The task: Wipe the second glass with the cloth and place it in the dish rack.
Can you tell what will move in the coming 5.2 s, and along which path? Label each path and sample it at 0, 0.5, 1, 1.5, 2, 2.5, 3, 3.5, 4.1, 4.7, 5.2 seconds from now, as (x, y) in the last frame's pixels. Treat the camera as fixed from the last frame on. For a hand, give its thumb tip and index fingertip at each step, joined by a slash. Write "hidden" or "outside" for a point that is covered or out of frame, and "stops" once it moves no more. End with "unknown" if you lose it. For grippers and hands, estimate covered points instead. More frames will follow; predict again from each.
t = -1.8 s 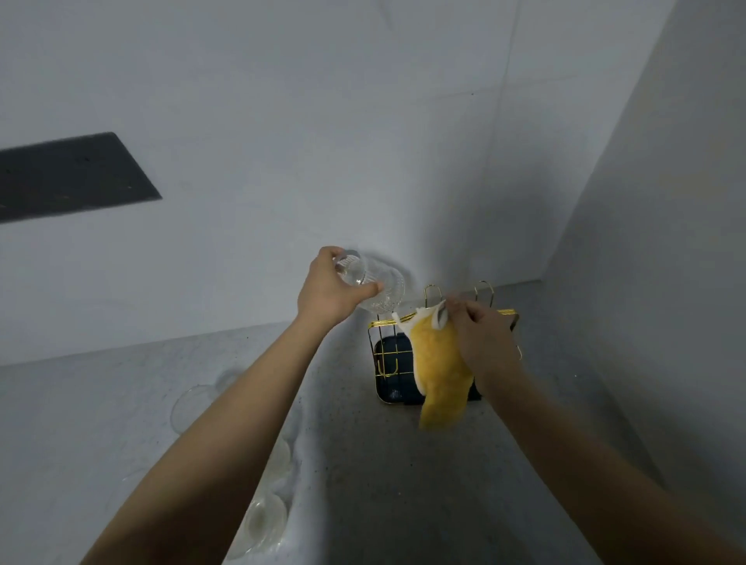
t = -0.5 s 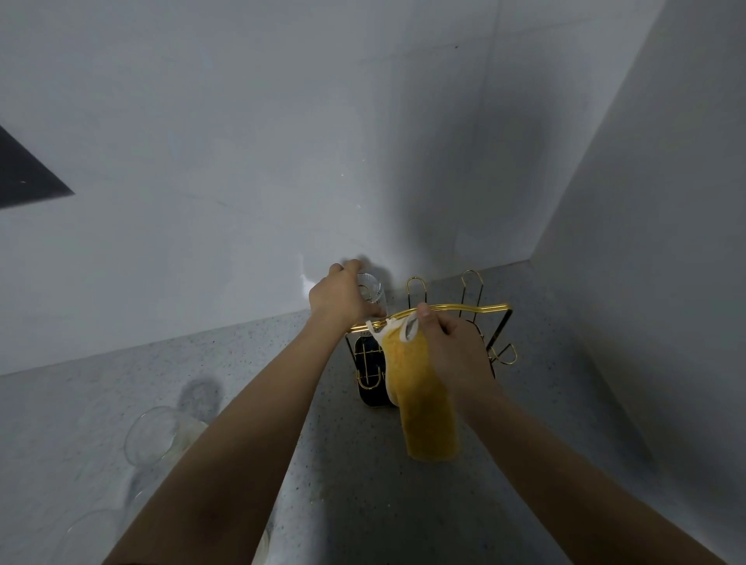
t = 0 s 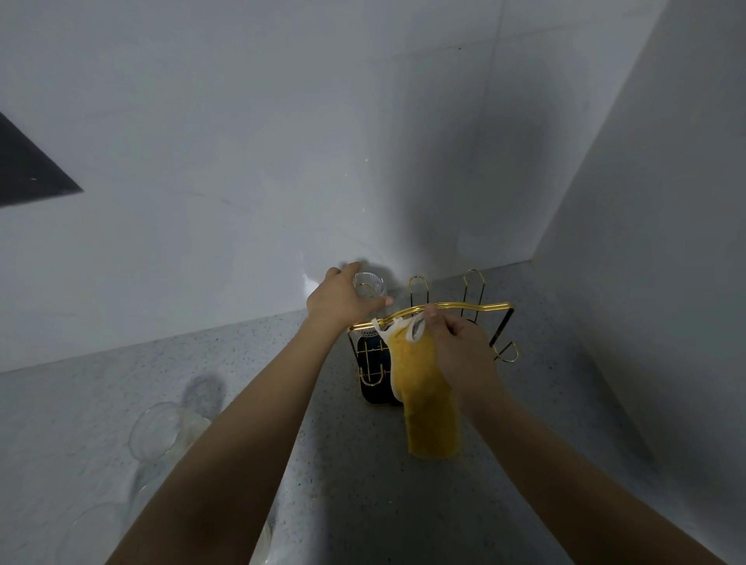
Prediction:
yellow cloth: (422, 384) (392, 414) (262, 526) (276, 524) (275, 549) (286, 558) (329, 555) (384, 485) (351, 518) (362, 520) (385, 506)
clear embossed glass: (243, 546) (243, 546) (243, 546) (243, 546) (230, 547) (244, 542) (297, 476) (344, 389) (359, 386) (353, 409) (365, 411)
left hand: (391, 296)/(359, 258) (369, 395)/(373, 368) (257, 439)/(252, 452) (218, 492)/(221, 454) outside/(241, 497) outside/(240, 500) (270, 496)/(291, 461) (331, 453)/(337, 407) (340, 450)/(348, 423) (329, 453)/(354, 450) (320, 476)/(366, 456)
right hand: (431, 301)/(415, 318) (410, 329)/(385, 346) (258, 466)/(264, 445) (292, 456)/(294, 449) (279, 507)/(304, 486) (287, 520)/(311, 494) (357, 504)/(356, 469) (440, 440)/(395, 410) (352, 438)/(418, 349) (382, 397)/(385, 360) (361, 412)/(374, 354)

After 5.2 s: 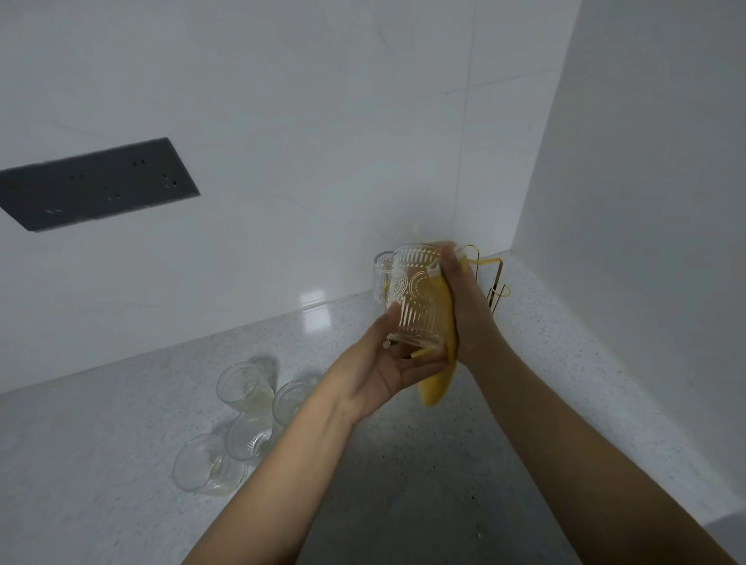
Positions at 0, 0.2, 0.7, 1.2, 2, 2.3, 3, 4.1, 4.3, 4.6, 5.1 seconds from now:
yellow cloth: (441, 332) (438, 336) (439, 334) (427, 346) (424, 351) (417, 332) (438, 341) (442, 343) (432, 354) (425, 347) (426, 343)
clear embossed glass: (417, 296) (416, 296) (420, 289) (411, 285) (407, 288) (401, 286) (405, 297) (405, 310) (405, 308) (407, 302) (405, 301)
left hand: (404, 307)/(423, 317) (423, 308)/(413, 303) (403, 292)/(417, 299) (398, 300)/(415, 300) (402, 299)/(417, 296) (420, 298)/(409, 273) (403, 299)/(409, 281) (431, 302)/(419, 284) (433, 307)/(397, 274) (404, 284)/(406, 284) (413, 294)/(416, 287)
right hand: (430, 246)/(420, 260) (433, 252)/(435, 262) (426, 251)/(437, 252) (413, 260)/(410, 264) (444, 249)/(401, 269) (447, 251)/(418, 252) (456, 253)/(421, 266) (453, 257)/(423, 272) (449, 265)/(403, 277) (455, 250)/(424, 261) (449, 253)/(419, 270)

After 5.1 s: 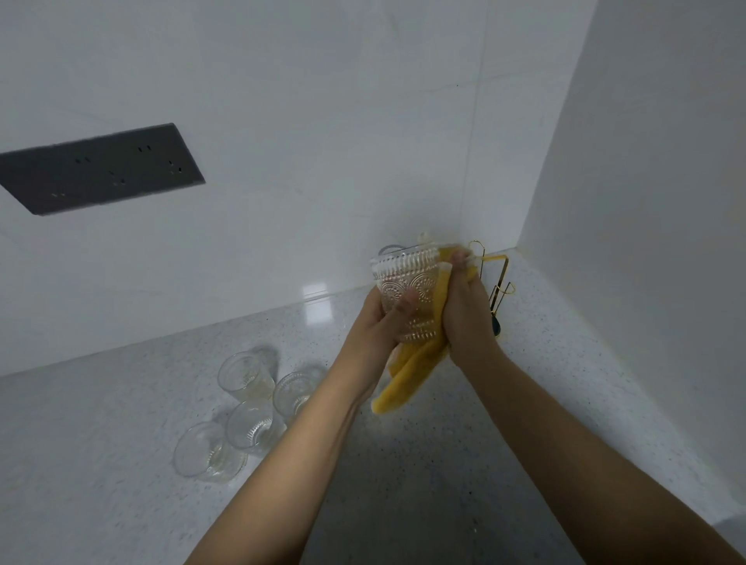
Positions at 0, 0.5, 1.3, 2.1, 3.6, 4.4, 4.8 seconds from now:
yellow cloth: (430, 338) (451, 279) (428, 328) (431, 356) (455, 352) (440, 356) (453, 368)
clear embossed glass: (410, 295) (408, 309) (392, 346) (402, 368) (411, 344) (411, 359) (411, 348)
left hand: (418, 288)/(422, 281) (432, 338)/(397, 278) (414, 367)/(405, 302) (395, 316)/(423, 343) (407, 325)/(405, 311) (403, 323)/(427, 344) (411, 320)/(414, 325)
right hand: (457, 248)/(425, 264) (471, 227)/(437, 241) (416, 354)/(395, 334) (424, 402)/(398, 366) (421, 353)/(414, 337) (411, 399)/(402, 389) (416, 376)/(408, 360)

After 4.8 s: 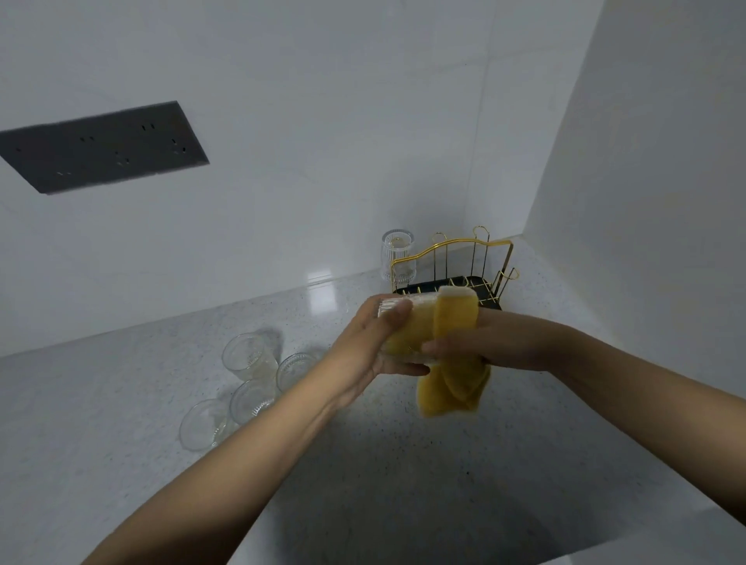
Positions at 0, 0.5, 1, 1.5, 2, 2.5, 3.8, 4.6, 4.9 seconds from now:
yellow cloth: (452, 347) (445, 350) (443, 342) (457, 340) (444, 332) (434, 305) (446, 291) (438, 295) (432, 285)
clear embossed glass: (411, 328) (407, 327) (403, 331) (410, 331) (411, 333) (407, 351) (387, 287) (374, 283) (379, 289)
left hand: (412, 300)/(416, 306) (400, 302)/(413, 306) (409, 306)/(403, 301) (417, 326)/(410, 302) (409, 334)/(413, 311) (394, 325)/(423, 374) (410, 277)/(413, 278) (391, 265)/(392, 275) (397, 275)/(405, 280)
right hand: (415, 354)/(408, 338) (412, 354)/(399, 348) (406, 351)/(388, 339) (424, 346)/(415, 326) (426, 357)/(417, 352) (422, 368)/(405, 353) (446, 274)/(416, 273) (416, 269)/(405, 281) (451, 248)/(419, 266)

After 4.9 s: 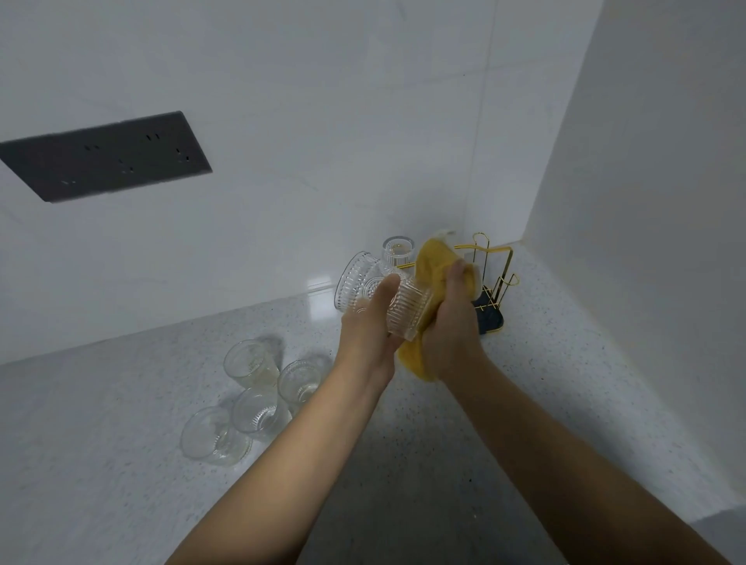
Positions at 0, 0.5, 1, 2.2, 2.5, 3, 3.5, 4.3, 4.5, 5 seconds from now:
yellow cloth: (434, 291) (420, 322) (437, 308) (460, 315) (451, 284) (456, 269) (469, 263) (509, 272) (503, 271) (496, 271)
clear embossed glass: (381, 296) (381, 281) (403, 325) (414, 311) (432, 313) (435, 304) (434, 294) (434, 229) (444, 211) (451, 218)
left hand: (399, 281)/(406, 286) (409, 270)/(391, 272) (427, 317)/(422, 299) (441, 328)/(423, 298) (462, 322)/(430, 285) (455, 307)/(436, 291) (451, 292)/(453, 291) (454, 222)/(429, 211) (459, 213)/(431, 191) (464, 232)/(454, 199)
right hand: (453, 255)/(420, 273) (438, 287)/(402, 286) (460, 248)/(407, 271) (430, 264)/(422, 272) (436, 253)/(435, 259) (438, 250)/(431, 264) (466, 238)/(448, 257) (529, 209)/(507, 227) (520, 212)/(499, 230) (511, 222)/(493, 237)

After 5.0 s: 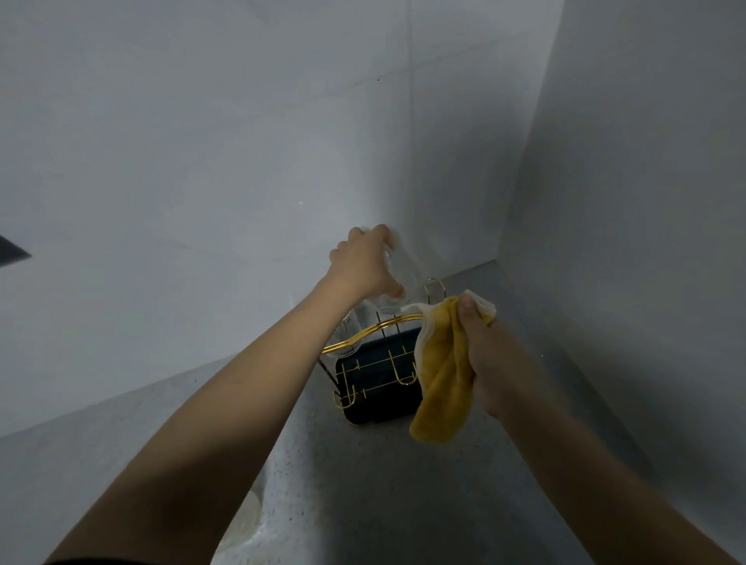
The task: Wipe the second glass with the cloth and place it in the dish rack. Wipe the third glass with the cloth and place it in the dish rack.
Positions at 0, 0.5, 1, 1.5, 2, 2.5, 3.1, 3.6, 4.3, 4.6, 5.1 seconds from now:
yellow cloth: (444, 366) (440, 366) (443, 366) (443, 369) (399, 437) (306, 557) outside outside outside (301, 561) outside
clear embossed glass: (387, 275) (381, 306) (387, 309) (384, 310) (372, 316) (372, 316) (372, 316) (372, 316) (372, 316) (372, 316) hidden
clear embossed glass: (242, 520) (242, 520) (242, 520) (242, 520) (242, 520) (242, 520) (225, 518) (230, 504) (292, 492) (279, 465) (276, 505)
left hand: (406, 296)/(391, 246) (397, 310)/(386, 272) (408, 310)/(381, 276) (412, 290)/(377, 273) (327, 356)/(319, 336) (237, 539)/(211, 479) (237, 534)/(205, 472) outside/(216, 442) (286, 552)/(282, 452) (277, 548)/(281, 461) (216, 548)/(301, 499)
right hand: (461, 293)/(439, 313) (459, 294)/(442, 312) (462, 299)/(444, 317) (462, 301)/(444, 318) (410, 362)/(412, 369) (304, 479)/(328, 472) (300, 526)/(322, 510) outside/(224, 510) (348, 440)/(308, 438) (319, 454)/(294, 417) (310, 460)/(286, 418)

